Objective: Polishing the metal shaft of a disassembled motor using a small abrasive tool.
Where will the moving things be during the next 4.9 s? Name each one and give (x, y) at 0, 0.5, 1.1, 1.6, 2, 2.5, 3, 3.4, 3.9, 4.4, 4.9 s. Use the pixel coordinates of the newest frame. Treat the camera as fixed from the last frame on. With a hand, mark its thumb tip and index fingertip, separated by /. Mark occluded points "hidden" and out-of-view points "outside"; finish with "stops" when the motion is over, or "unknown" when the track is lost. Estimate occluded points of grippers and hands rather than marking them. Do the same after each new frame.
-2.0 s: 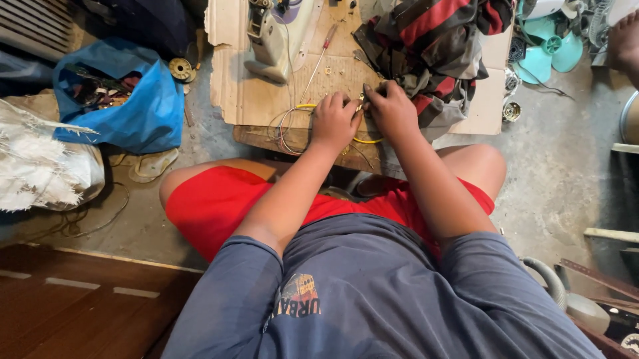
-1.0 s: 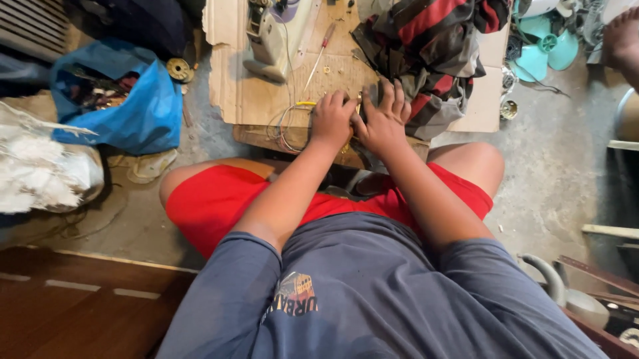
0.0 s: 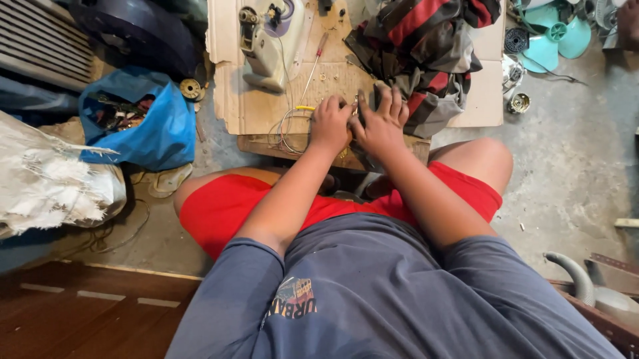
flat gray abrasive tool: (360, 98) (362, 101) (360, 99) (361, 99) (360, 96) (386, 91) (390, 91) (405, 98) (394, 86) (390, 94) (367, 102)
left hand: (351, 119)/(353, 112) (350, 117)/(352, 113) (352, 116)/(351, 113) (354, 119)/(353, 108) (354, 121)/(352, 108) (355, 122)/(353, 109) (356, 121)/(344, 116) (359, 112)/(354, 96) (369, 99)/(369, 98) (365, 101)/(365, 97) (360, 116)/(361, 111)
right hand: (351, 116)/(358, 97) (347, 119)/(358, 100) (349, 118)/(358, 98) (377, 100)/(382, 91) (367, 112)/(370, 100) (393, 99)/(393, 93) (394, 102)/(396, 97) (407, 103)/(410, 100) (400, 94)/(399, 93) (396, 98)/(395, 96) (376, 105)/(375, 100)

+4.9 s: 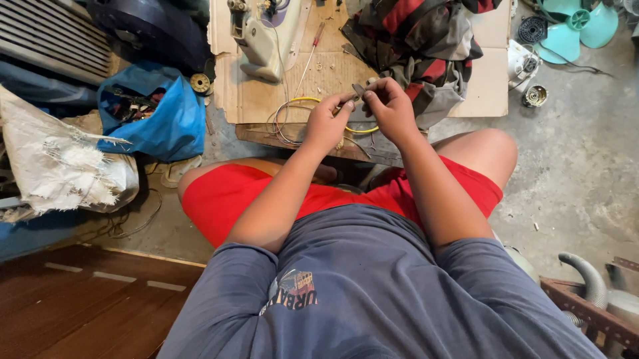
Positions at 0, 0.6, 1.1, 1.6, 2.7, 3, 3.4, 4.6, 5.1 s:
small metal link arm: (346, 103) (348, 104) (347, 106) (349, 109) (365, 162) (360, 161) (348, 143) (346, 92) (346, 93)
flat gray abrasive tool: (359, 91) (359, 94) (359, 94) (362, 97) (384, 151) (381, 150) (368, 131) (359, 82) (356, 81)
left hand: (352, 104)/(354, 99) (355, 108)/(358, 101) (355, 107)/(357, 101) (358, 108)/(361, 104) (373, 163)/(377, 156) (371, 161)/(371, 153) (359, 142)/(358, 134) (354, 94)/(352, 91) (355, 94)/(352, 91)
right hand: (369, 93)/(368, 88) (367, 98)/(366, 94) (365, 99)/(366, 97) (369, 102)/(370, 99) (386, 158)/(388, 149) (383, 157)/(384, 152) (366, 136)/(367, 127) (356, 87)/(357, 82) (354, 83)/(357, 81)

